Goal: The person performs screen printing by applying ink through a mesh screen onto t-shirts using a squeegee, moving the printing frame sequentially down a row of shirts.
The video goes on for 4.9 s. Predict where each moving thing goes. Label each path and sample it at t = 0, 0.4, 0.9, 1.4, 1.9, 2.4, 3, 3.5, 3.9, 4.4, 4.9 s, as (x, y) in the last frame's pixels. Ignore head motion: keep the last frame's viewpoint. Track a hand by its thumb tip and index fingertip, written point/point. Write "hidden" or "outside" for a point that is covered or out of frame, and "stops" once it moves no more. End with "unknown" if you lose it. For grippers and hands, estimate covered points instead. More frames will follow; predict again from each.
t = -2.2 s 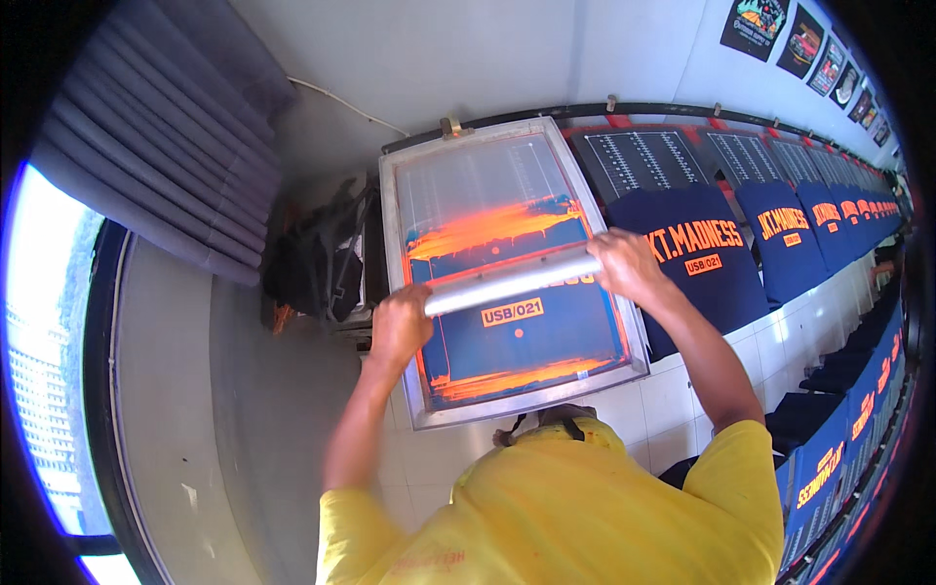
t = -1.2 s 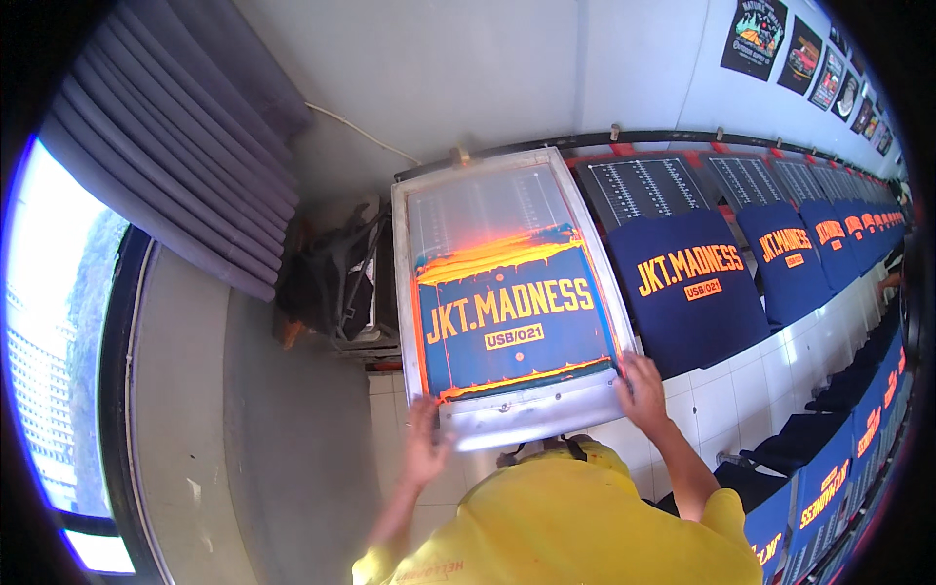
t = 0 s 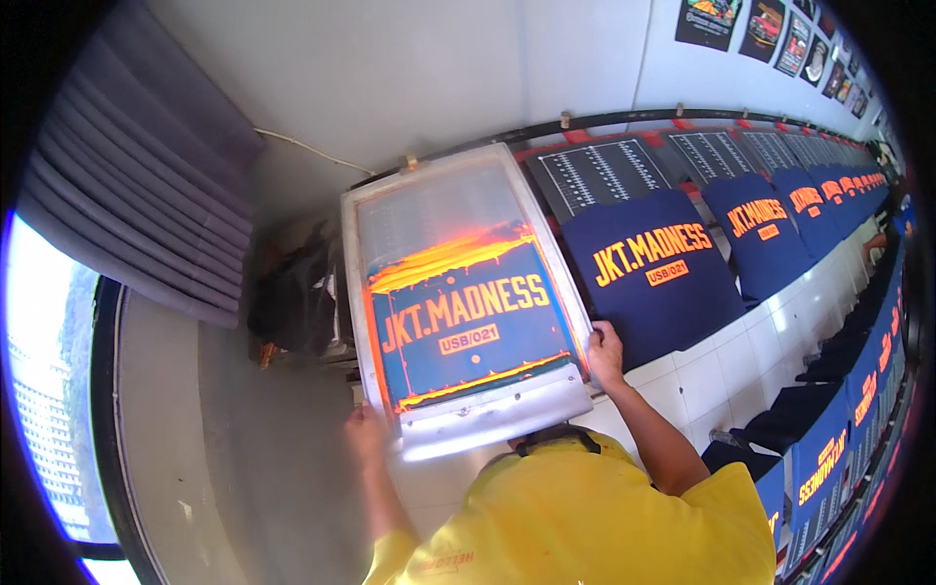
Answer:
aluminium screen printing frame: (459, 290) (468, 279) (595, 251) (599, 252) (598, 252) (597, 253) (593, 256) (603, 247) stops
metal-handled squeegee: (494, 417) (510, 418) (647, 382) (649, 386) (647, 384) (644, 382) (646, 382) (648, 373) (642, 358) (644, 304) (603, 228)
left hand: (364, 404)/(370, 408) (367, 410)/(376, 416) (508, 377)/(506, 380) (509, 376)/(508, 376) (507, 373)/(505, 379) (507, 373)/(502, 377) (507, 369)/(505, 378) (520, 386)/(518, 395) (637, 427)/(632, 428) (658, 396)/(669, 401) (648, 404)/(660, 418)
right hand: (593, 332)/(592, 324) (611, 324)/(608, 317) (731, 293)/(724, 284) (739, 297)/(733, 290) (735, 294)/(728, 287) (733, 295)/(727, 289) (730, 294)/(725, 288) (716, 335)/(709, 312) (704, 360)/(685, 334) (683, 310)/(679, 292) (634, 232)/(626, 218)

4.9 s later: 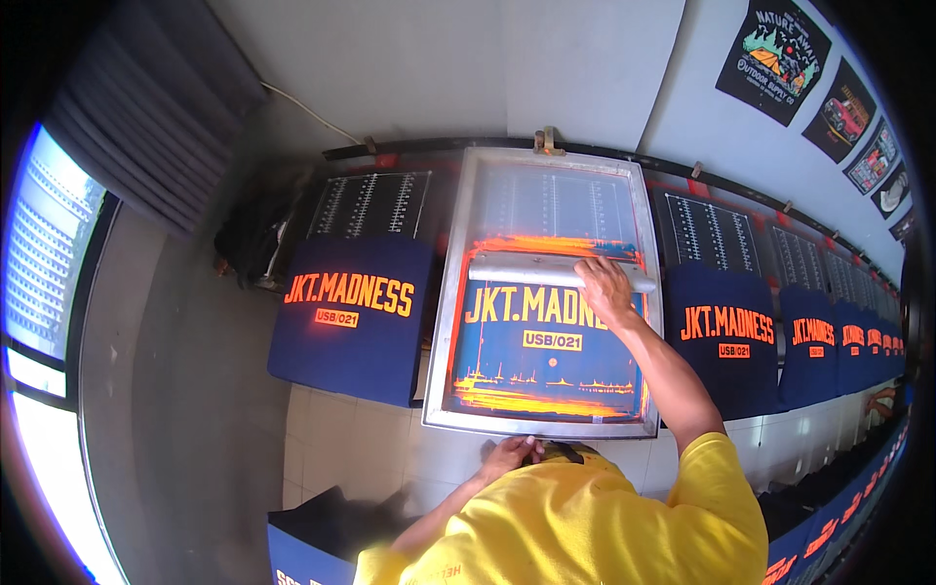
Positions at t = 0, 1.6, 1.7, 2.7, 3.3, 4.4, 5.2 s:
metal-handled squeegee: (556, 272) (556, 400) (559, 401) (550, 405) (556, 402) (563, 280) (533, 416)
left hand: (532, 437)/(540, 453) (533, 431)/(540, 446) (532, 431)/(540, 446) (508, 448)/(513, 418) (473, 407)/(487, 391) (492, 282)/(500, 276) (447, 421)/(465, 404)
right hand: (584, 286)/(581, 272) (590, 415)/(590, 400) (590, 418)/(590, 402) (587, 411)/(584, 398) (636, 415)/(637, 406) (639, 281)/(636, 274) (620, 429)/(619, 422)

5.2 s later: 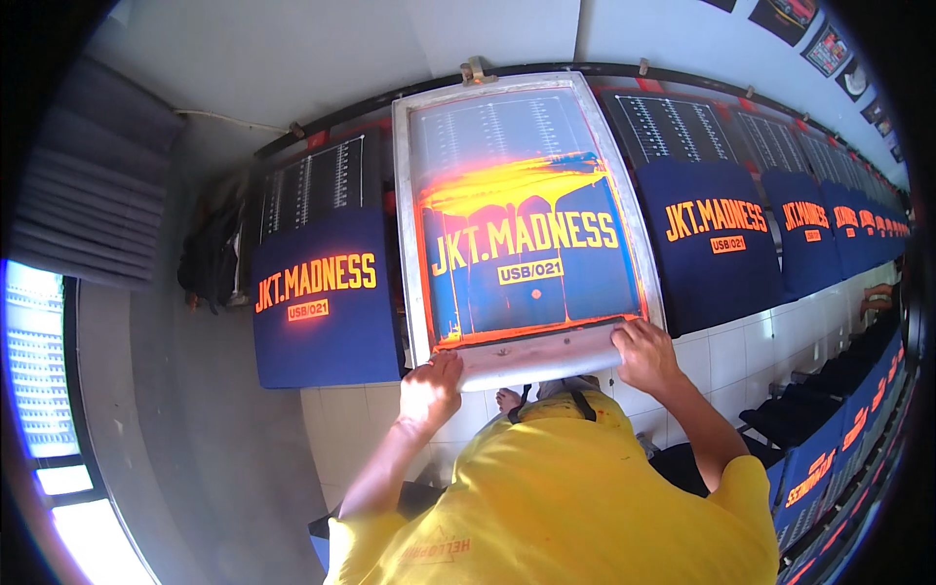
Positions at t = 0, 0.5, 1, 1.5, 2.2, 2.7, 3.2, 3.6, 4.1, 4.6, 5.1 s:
metal-handled squeegee: (532, 355) (529, 308) (531, 350) (515, 246) (508, 196) (538, 317) (539, 359) (537, 358) (528, 361) (530, 358) (538, 357)
left hand: (444, 384)/(456, 362) (439, 327)/(450, 312) (443, 357)/(453, 343) (428, 257)/(439, 243) (421, 215)/(428, 206) (438, 341)/(452, 324) (458, 389)/(466, 357) (414, 341)/(403, 327) (398, 337)/(399, 341) (392, 335)/(393, 338) (402, 331)/(410, 334)
right hand: (626, 351)/(623, 343) (618, 306)/(613, 299) (615, 337)/(614, 326) (599, 232)/(596, 225) (598, 182)/(593, 178) (627, 311)/(627, 306) (602, 373)/(616, 339) (655, 302)/(661, 287) (651, 292)/(650, 284) (648, 284)/(640, 291) (661, 282)/(653, 284)

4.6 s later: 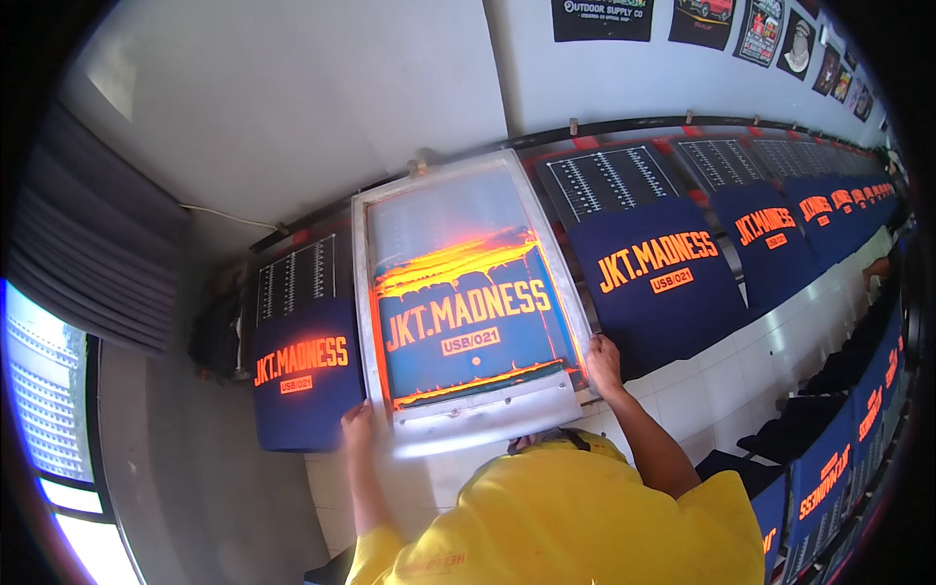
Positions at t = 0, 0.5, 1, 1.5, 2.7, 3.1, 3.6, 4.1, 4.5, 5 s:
aluminium screen printing frame: (465, 295) (468, 294) (490, 288) (485, 291) (484, 290) (479, 292) (477, 288) (470, 296) (456, 290) (364, 310)
metal-handled squeegee: (487, 417) (493, 415) (515, 413) (511, 414) (514, 414) (511, 416) (510, 420) (504, 435) (488, 425) (399, 417)
left hand: (368, 403)/(370, 406) (373, 398)/(381, 402) (406, 389)/(413, 389) (400, 389)/(406, 389) (398, 391)/(405, 392) (393, 390)/(398, 390) (389, 384)/(393, 377) (384, 371)/(389, 366) (371, 366)/(375, 361) (308, 387)/(314, 385)
right hand: (594, 335)/(590, 343) (607, 331)/(602, 334) (641, 338)/(642, 343) (634, 338)/(635, 351) (637, 339)/(638, 341) (637, 342)/(637, 344) (647, 364)/(643, 371) (650, 407)/(642, 411) (633, 393)/(626, 399) (499, 351)/(504, 355)

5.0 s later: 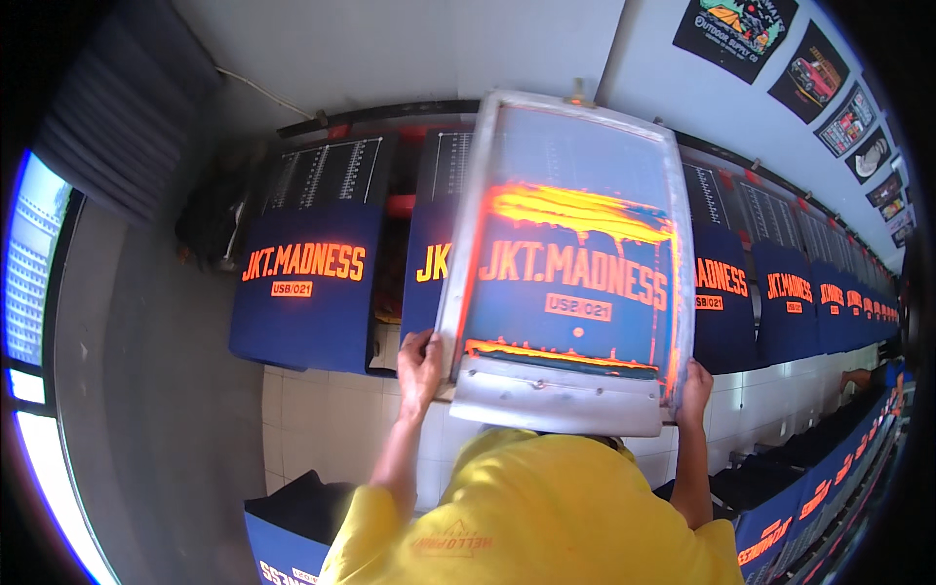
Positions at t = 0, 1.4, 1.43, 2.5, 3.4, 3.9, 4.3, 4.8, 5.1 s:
aluminium screen printing frame: (575, 259) (518, 247) stops
metal-handled squeegee: (557, 399) (506, 382) (506, 382) (496, 391) (508, 354) (522, 382) (524, 354) (524, 353) (526, 278)
left hand: (435, 337)/(433, 332) (381, 337)/(380, 333) (381, 338)/(380, 333) (374, 341)/(372, 348) (417, 364)/(429, 346) (426, 390)/(442, 375) (426, 361)/(441, 346) (430, 351)/(447, 334) (437, 279)/(452, 261)
right hand: (690, 361)/(681, 362) (637, 333)/(629, 339) (637, 333)/(630, 340) (628, 337)/(620, 341) (596, 374)/(596, 348) (608, 393)/(612, 380) (616, 368)/(614, 355) (620, 353)/(616, 340) (618, 276)/(616, 269)

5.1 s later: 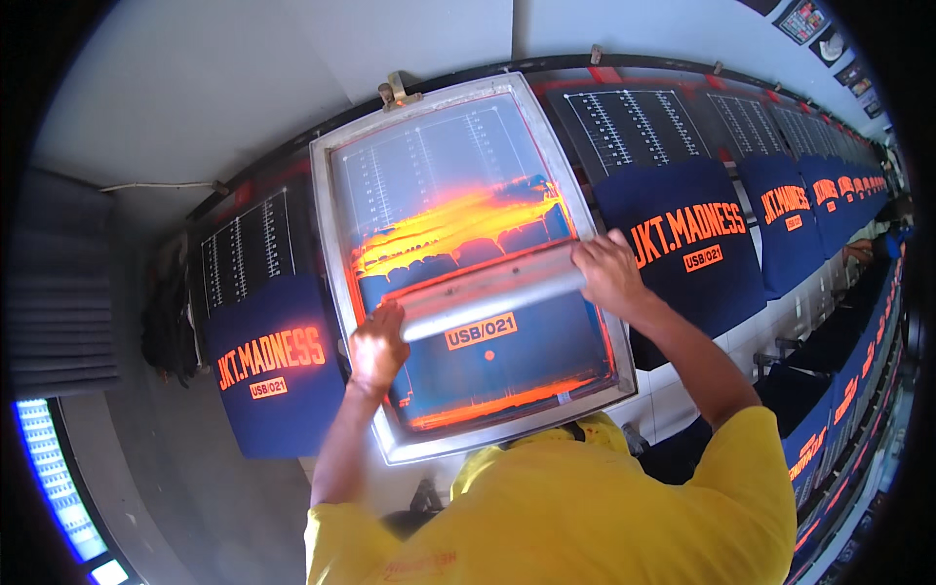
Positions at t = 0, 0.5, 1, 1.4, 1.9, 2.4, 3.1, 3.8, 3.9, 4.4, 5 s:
aluminium screen printing frame: (468, 263) (468, 263) (468, 263) (468, 263) (468, 263) (463, 258) (462, 258) (466, 265) (466, 263) (487, 254) (485, 258)
metal-handled squeegee: (487, 291) (467, 230) (484, 290) (508, 388) (510, 401) (505, 406) (503, 402) (517, 411) (512, 404) (525, 398) (520, 397)
left hand: (392, 333)/(399, 311) (371, 282)/(377, 265) (369, 348)/(376, 329) (417, 436)/(424, 414) (433, 445)/(402, 411) (360, 399)/(362, 404) (352, 396)/(358, 401) (357, 413)/(369, 424) (362, 403)/(373, 410) (386, 377)/(392, 373) (380, 376)/(385, 373)
right hand: (587, 264)/(582, 258) (569, 211)/(561, 202) (603, 276)/(600, 266) (605, 384)/(600, 372) (602, 387)/(613, 358) (614, 315)/(615, 304) (612, 310)/(608, 303) (623, 304)/(615, 302) (626, 303)/(618, 301) (655, 315)/(653, 311) (649, 312)/(646, 314)

